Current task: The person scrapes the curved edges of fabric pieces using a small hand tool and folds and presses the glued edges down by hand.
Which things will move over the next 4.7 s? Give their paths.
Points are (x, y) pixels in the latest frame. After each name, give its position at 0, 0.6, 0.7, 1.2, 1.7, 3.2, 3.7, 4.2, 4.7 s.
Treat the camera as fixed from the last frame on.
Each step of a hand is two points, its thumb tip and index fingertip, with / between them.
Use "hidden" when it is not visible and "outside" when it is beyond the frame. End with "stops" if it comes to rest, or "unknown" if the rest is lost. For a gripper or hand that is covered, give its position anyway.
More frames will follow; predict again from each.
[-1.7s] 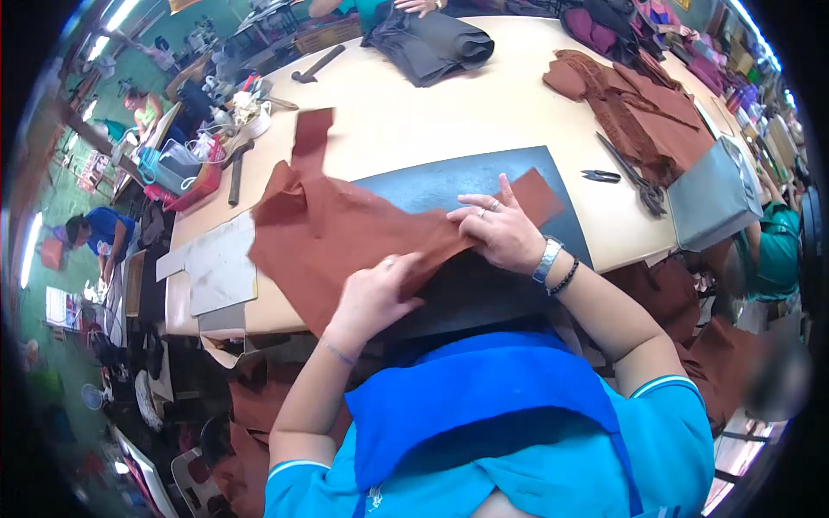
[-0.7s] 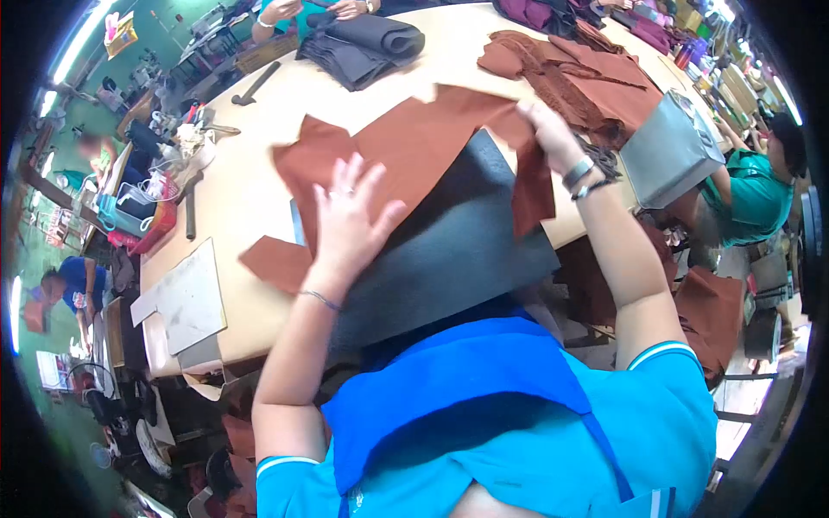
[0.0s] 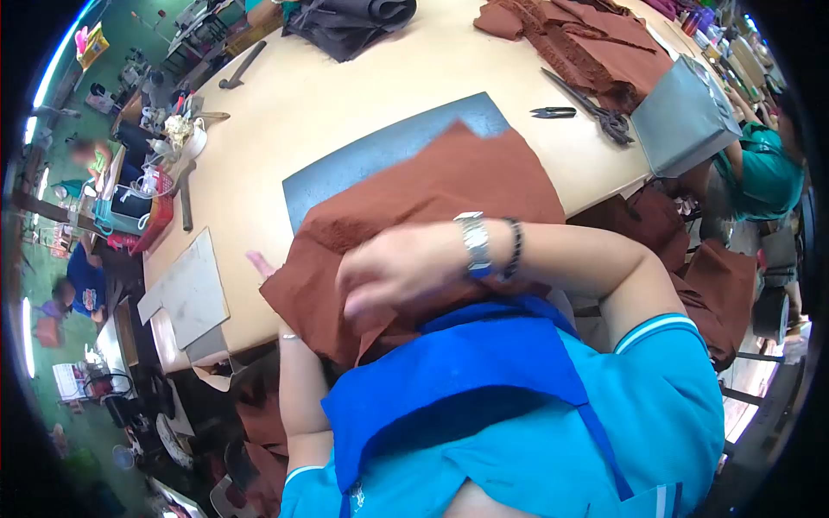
brown U-shaped fabric piece: (414, 201) (373, 119) (379, 111) (347, 135) (342, 127) (335, 127) (393, 137) (382, 139) (382, 142)
small black thread snips: (553, 113) (553, 113) (543, 107) (495, 86) (453, 71) hidden (562, 75) (384, 223) (381, 217)
left hand: (270, 256)/(296, 227) (349, 214)/(332, 185) (354, 216)/(333, 185) (306, 230)/(277, 231) (316, 226)/(293, 235) (297, 221)/(287, 214) (331, 213)/(330, 203) (345, 228)/(335, 207) (345, 230)/(335, 208)
right hand: (355, 310)/(352, 291) (444, 70)/(437, 51) (519, 78)/(510, 64) (509, 95)/(513, 97) (443, 81)/(454, 76) (483, 65)/(491, 68) (547, 73)/(544, 77) (396, 206)/(384, 231) (394, 198)/(385, 223)

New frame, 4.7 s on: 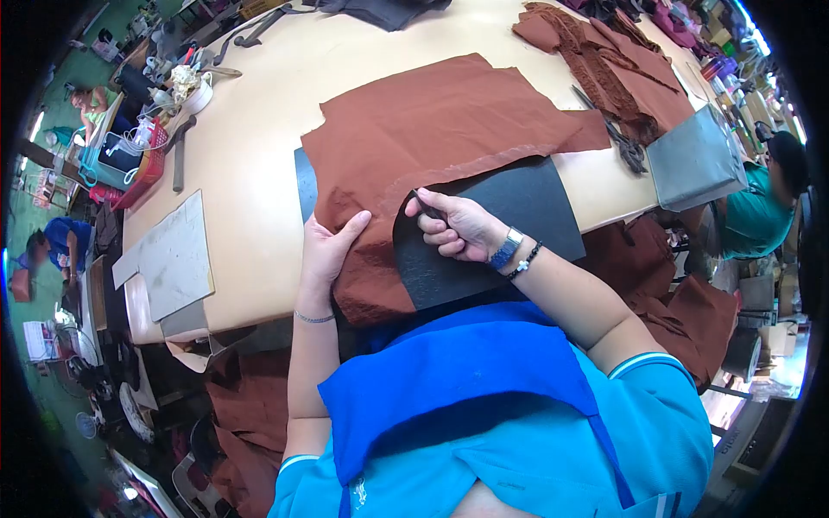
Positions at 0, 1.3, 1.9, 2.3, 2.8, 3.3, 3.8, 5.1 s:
brown U-shaped fabric piece: (421, 127) (423, 129) (322, 155) (296, 175) (289, 187) (287, 186) (288, 188) (319, 212)
small black thread snips: (427, 207) (450, 224) (522, 137) (450, 164) (432, 159) (439, 161) (435, 160) (175, 317)
left hand: (366, 214)/(356, 188) (370, 235)/(355, 205) (343, 221)/(318, 193) (394, 163)/(387, 160) (385, 157)/(382, 157) (386, 158)/(381, 158) (386, 158)/(382, 158) (170, 337)/(168, 323)
right hand: (423, 188)/(409, 212) (436, 197)/(428, 222) (508, 142)/(517, 133) (447, 143)/(431, 162) (429, 141)/(413, 159) (436, 144)/(421, 161) (431, 143)/(418, 160) (423, 193)/(412, 181)

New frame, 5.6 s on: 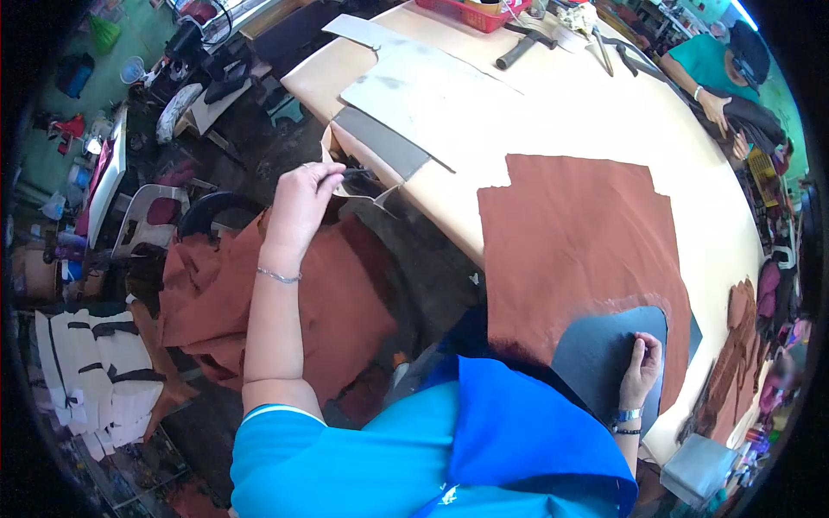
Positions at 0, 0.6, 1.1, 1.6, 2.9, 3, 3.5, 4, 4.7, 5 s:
brown U-shaped fabric piece: (576, 240) (576, 240) (576, 240) (576, 240) (609, 202) (599, 207) (593, 243) (592, 261) (589, 243) (586, 243)
left hand: (337, 177)/(338, 167) (341, 193)/(338, 179) (360, 191)/(356, 182) (364, 178)/(359, 171) (652, 290)/(662, 235) (677, 253)/(660, 202) (610, 359)/(631, 309) (651, 369)/(657, 343) (644, 328)/(646, 333) (641, 317)/(645, 325)
right hand: (639, 342)/(638, 338) (625, 345)/(631, 345) (622, 345)/(631, 344) (622, 345)/(631, 342) (650, 351)/(663, 342) (644, 358)/(666, 346) (686, 379)/(687, 375) (669, 358)/(674, 341) (655, 365)/(658, 349) (652, 363)/(657, 345)

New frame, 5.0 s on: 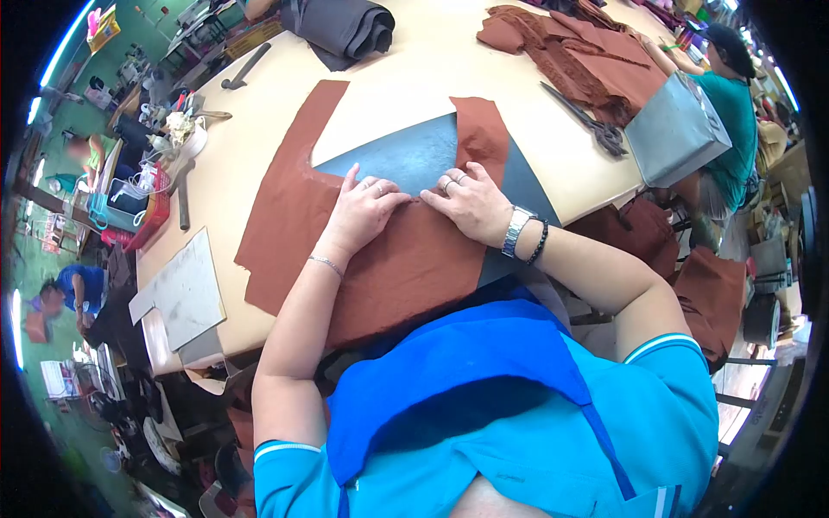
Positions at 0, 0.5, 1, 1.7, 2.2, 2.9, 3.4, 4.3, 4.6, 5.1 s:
brown U-shaped fabric piece: (311, 233) (343, 252) (352, 254) (456, 211) (473, 229) (475, 231) (479, 238) (480, 260) (477, 268) (471, 274)
left hand: (391, 202)/(403, 199) (367, 193)/(375, 193) (364, 191)/(372, 188) (415, 258)/(404, 198) (404, 204)/(396, 190) (396, 222)/(399, 213) (389, 238)/(392, 232) (368, 255)/(372, 248) (355, 261)/(363, 256) (341, 264)/(347, 261)
right hand: (445, 204)/(431, 191) (431, 212)/(413, 196) (421, 205)/(405, 196) (448, 123)/(442, 99) (436, 163)/(419, 152) (444, 172)/(413, 165) (437, 194)/(404, 191) (420, 238)/(389, 232) (416, 245)/(384, 239) (407, 245)/(367, 248)

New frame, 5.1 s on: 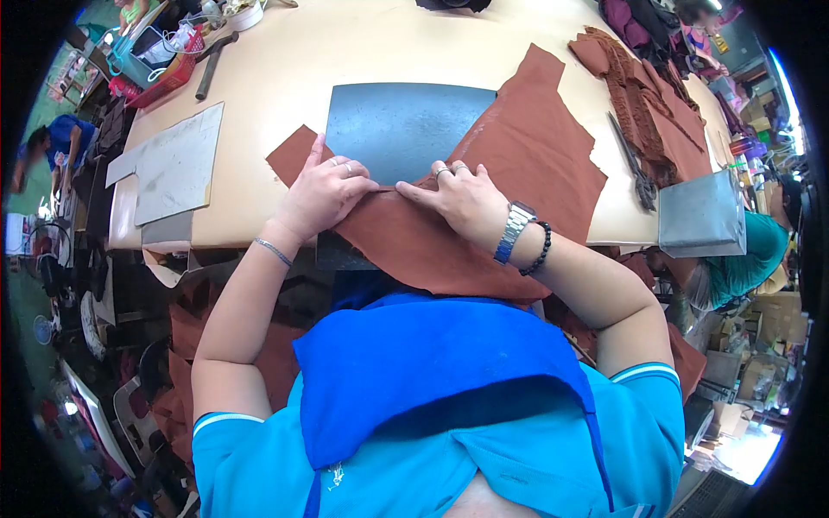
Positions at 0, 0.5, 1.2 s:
brown U-shaped fabric piece: (479, 253) (479, 250) (507, 172)
left hand: (364, 189)/(371, 189) (364, 187)/(367, 183) (390, 218)/(372, 171)
right hand: (441, 199)/(399, 184) (451, 198)/(429, 178) (445, 268)/(428, 241)

